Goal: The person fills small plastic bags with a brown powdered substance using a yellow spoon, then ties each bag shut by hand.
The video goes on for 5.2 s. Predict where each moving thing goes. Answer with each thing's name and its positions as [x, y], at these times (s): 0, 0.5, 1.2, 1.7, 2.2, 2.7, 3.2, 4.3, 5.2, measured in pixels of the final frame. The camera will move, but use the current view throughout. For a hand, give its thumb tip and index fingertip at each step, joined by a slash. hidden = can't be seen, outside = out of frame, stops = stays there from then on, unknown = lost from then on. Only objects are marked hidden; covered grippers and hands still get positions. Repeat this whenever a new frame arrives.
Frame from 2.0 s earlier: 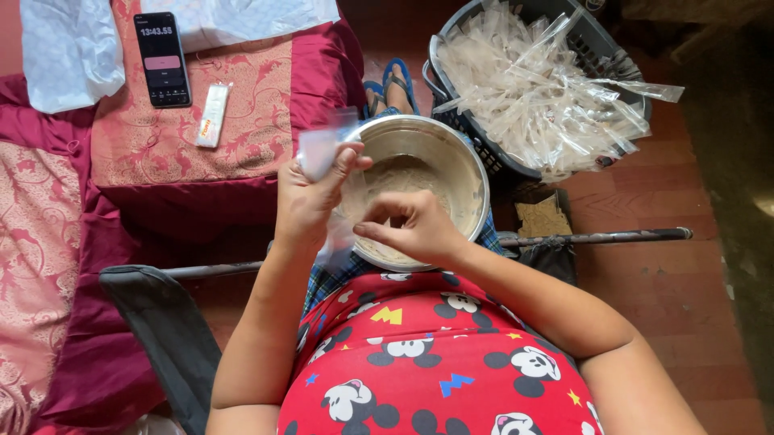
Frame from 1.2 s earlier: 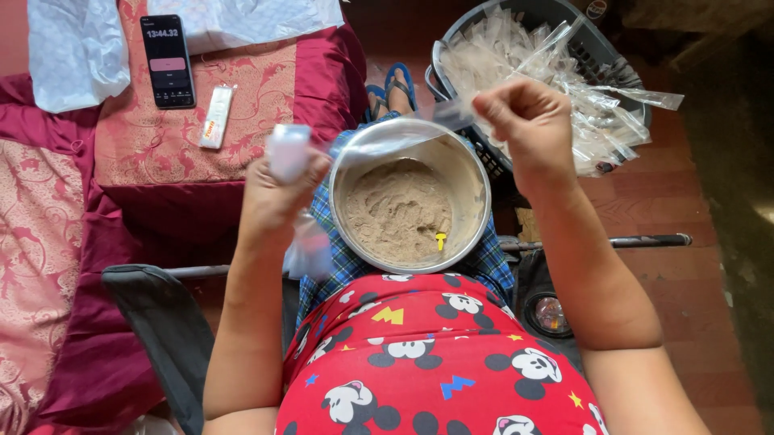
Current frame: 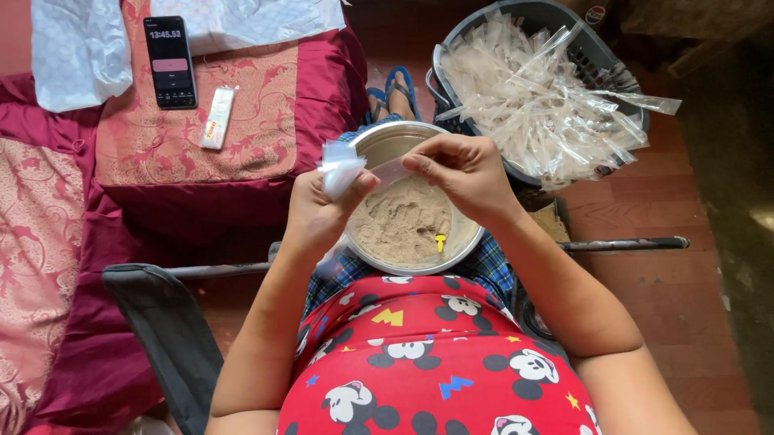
bundle of empty plastic bags: [340, 173] [334, 171] [304, 164] [313, 170] [332, 171] [305, 165] [368, 170] [309, 158] [338, 164]
small yellow spoon: [440, 243] [440, 243] [431, 206] [404, 203] [412, 141] [429, 244] [435, 251] stops
narrow clear plastic bag: [387, 173] [386, 163] [356, 152] [362, 159] [374, 164] [329, 140] [400, 164] [357, 174] [376, 181]
left hand: [376, 178]/[370, 185] [378, 180]/[369, 178] [352, 166]/[344, 160] [355, 172]/[347, 166] [364, 177]/[357, 170] [351, 156]/[341, 155] [413, 197]/[396, 168] [345, 152]/[348, 142] [380, 168]/[367, 161]
right hand: [405, 161]/[405, 163] [427, 167]/[413, 143] [436, 192]/[429, 185] [410, 184]/[411, 177] [427, 121]/[431, 116] [436, 247]/[443, 254] [411, 142]/[414, 144] [365, 205]/[369, 203] [382, 183]/[383, 158]

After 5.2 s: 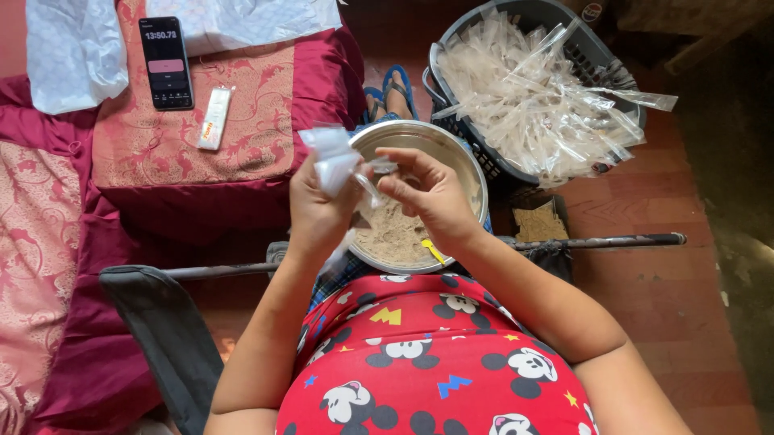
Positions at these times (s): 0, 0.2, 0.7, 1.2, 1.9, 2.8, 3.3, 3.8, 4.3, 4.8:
bundle of empty plastic bags: [334, 164] [351, 172] [332, 174] [349, 170] [341, 167] [305, 164] [305, 164] [319, 167] [323, 166] [295, 157]
small yellow spoon: [432, 250] [432, 250] [432, 250] [432, 250] [432, 250] [429, 248] [390, 204] [422, 128] [407, 138] [424, 193]
narrow clear plastic bag: [373, 181] [402, 159] [543, 44] hidden hidden hidden hidden hidden hidden hidden
narrow clear plastic bag: hidden hidden hidden hidden [389, 167] [361, 146] [361, 147] [369, 158] [375, 153] [326, 132]
left hand: [376, 168]/[363, 161] [386, 192]/[377, 181] [340, 174]/[357, 180] [399, 179]/[386, 184] [378, 177]/[372, 182] [354, 162]/[346, 162] [354, 165]/[346, 165] [348, 169]/[344, 171] [362, 172]/[355, 171] [338, 152]/[329, 153]
right hand: [378, 183]/[379, 158] [427, 131]/[423, 130] outside/[571, 11] [367, 178]/[376, 172] [401, 145]/[406, 156] [443, 272]/[434, 270] [392, 188]/[391, 182] [442, 106]/[443, 107] [420, 122]/[420, 118] [447, 188]/[440, 181]

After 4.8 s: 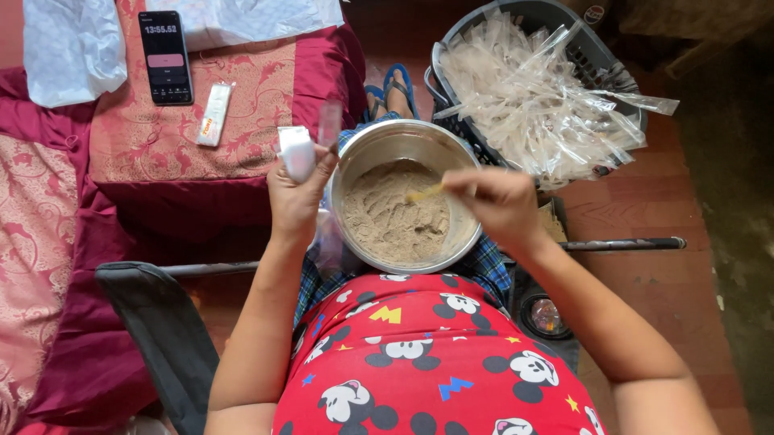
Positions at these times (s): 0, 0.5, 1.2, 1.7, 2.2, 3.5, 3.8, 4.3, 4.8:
bundle of empty plastic bags: [296, 155] [369, 173] [360, 177] [322, 161] [323, 151] [349, 169] [357, 174] [365, 179] [333, 164]
small yellow spoon: [426, 193] [427, 255] stops
narrow clear plastic bag: [328, 130] [407, 163] [416, 142] [381, 165] [370, 177] hidden hidden hidden hidden
narrow clear plastic bag: hidden hidden hidden hidden hidden hidden hidden [404, 181] [388, 161]
left hand: [340, 151]/[331, 151] [417, 184]/[405, 178] [397, 190]/[401, 198] [364, 163]/[375, 163] [369, 164]/[362, 156] [387, 176]/[379, 180] [409, 194]/[391, 187] [400, 193]/[391, 191] [376, 174]/[370, 173]
right hand: [449, 188]/[443, 182] [411, 149]/[413, 145] [451, 80]/[449, 83] [397, 158]/[396, 159] [377, 196]/[374, 189] [441, 121]/[442, 113] [378, 175]/[382, 174] [414, 157]/[415, 166] [429, 191]/[417, 162]

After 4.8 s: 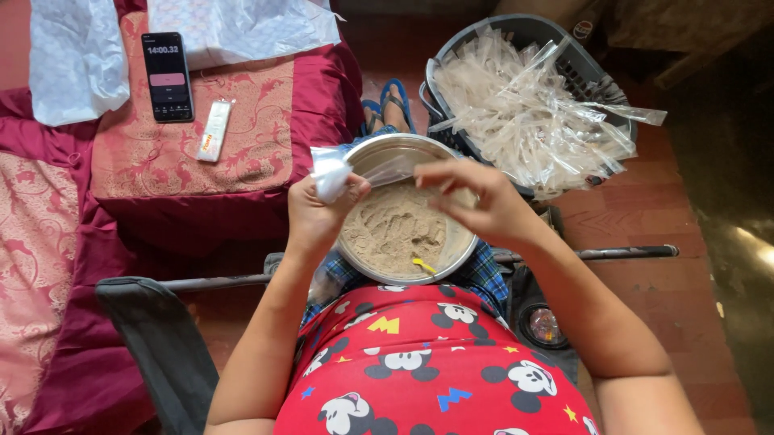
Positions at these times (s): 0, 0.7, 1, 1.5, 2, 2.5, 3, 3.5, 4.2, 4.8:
bundle of empty plastic bags: [330, 176] [314, 174] [305, 174] [322, 176] [278, 164] [361, 181] [360, 193] [327, 171] [317, 163] [356, 183]
small yellow spoon: [422, 265] [402, 200] [385, 209] [412, 141] [415, 252] [430, 265] stops
narrow clear plastic bag: [385, 173] [360, 156] [356, 158] [372, 168] [299, 139] [396, 166] [409, 153] [365, 183] [359, 181] [421, 162]
left hand: [373, 186]/[366, 185] [357, 172]/[350, 170] [348, 172]/[340, 169] [353, 177]/[345, 176] [315, 161]/[305, 164] [402, 198]/[388, 180] [395, 211]/[396, 209] [365, 170]/[369, 162] [349, 167]/[336, 160] [389, 203]/[379, 182]
right hand: [424, 202]/[412, 174] [408, 181]/[407, 176] [385, 196]/[384, 191] [421, 125]/[421, 117] [421, 245]/[417, 252] [404, 141]/[406, 139] [434, 96]/[436, 102] [377, 180]/[376, 179] [368, 219]/[365, 206] [477, 98]/[474, 102]

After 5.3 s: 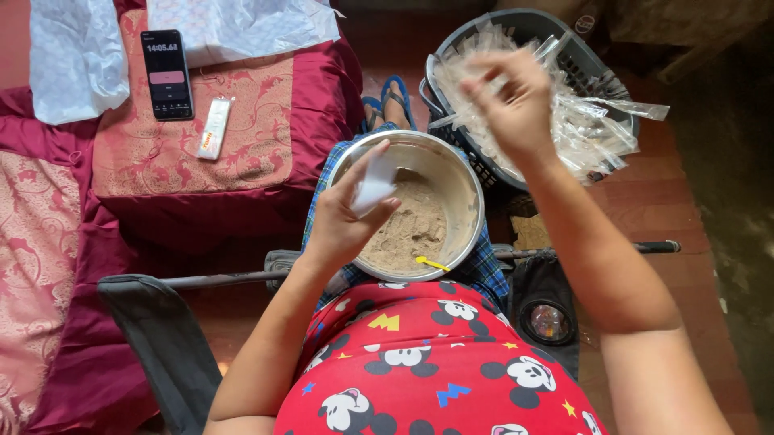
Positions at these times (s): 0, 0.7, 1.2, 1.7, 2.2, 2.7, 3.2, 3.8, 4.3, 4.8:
bundle of empty plastic bags: [373, 187] [367, 194] [349, 168] [336, 172] [305, 166] [307, 167] [297, 167] [315, 169] [303, 163] [354, 175]
small yellow spoon: [429, 262] [429, 262] [429, 262] [429, 262] [430, 261] [406, 191] [395, 178] [380, 146] [425, 257] [429, 261]
narrow clear plastic bag: hidden [411, 117] [388, 192] [385, 161] [362, 151] [360, 151] [353, 153] [357, 156] [329, 141] [389, 161]
left hand: [400, 202]/[387, 146] [394, 208]/[397, 193] [387, 191]/[381, 183] [376, 171]/[374, 180] [356, 166]/[349, 164] [355, 170]/[346, 167] [343, 166]/[336, 164] [353, 174]/[347, 172] [343, 164]/[330, 163] [401, 203]/[384, 169]
right hand: [464, 78]/[469, 66] [452, 43]/[466, 56] [380, 162]/[383, 168] [407, 142]/[402, 153] [446, 275]/[425, 255] [416, 180]/[410, 173] [405, 166]/[400, 160] [401, 142]/[391, 138] [415, 277]/[429, 251] [397, 132]/[399, 133]

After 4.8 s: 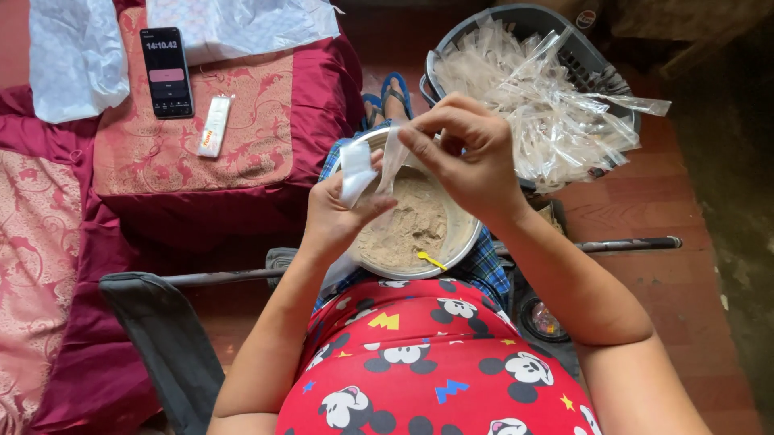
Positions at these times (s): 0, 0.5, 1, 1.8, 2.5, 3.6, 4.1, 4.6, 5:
bundle of empty plastic bags: [357, 174] [356, 177] [333, 169] [352, 166] [375, 183] [244, 143] [341, 173] [312, 166] [303, 162]
narrow clear plastic bag: [392, 160] [408, 139] [379, 173] [385, 191] hidden hidden hidden hidden hidden
narrow clear plastic bag: hidden hidden hidden hidden hidden [347, 231] [390, 165] [357, 164] [352, 154]
left hand: [403, 202]/[387, 168] [387, 189]/[394, 196] [369, 168]/[376, 166] [378, 182]/[378, 173] [404, 196]/[387, 140] [261, 128]/[293, 142] [380, 178]/[378, 185] [353, 164]/[348, 161] [347, 160]/[340, 157]
right hand: [400, 130]/[402, 132] [443, 85]/[440, 95] [395, 154]/[391, 158] [395, 162]/[394, 160] [520, 60]/[536, 22] [385, 263]/[396, 269] [412, 140]/[417, 162] [453, 255]/[429, 238] [436, 246]/[428, 245]

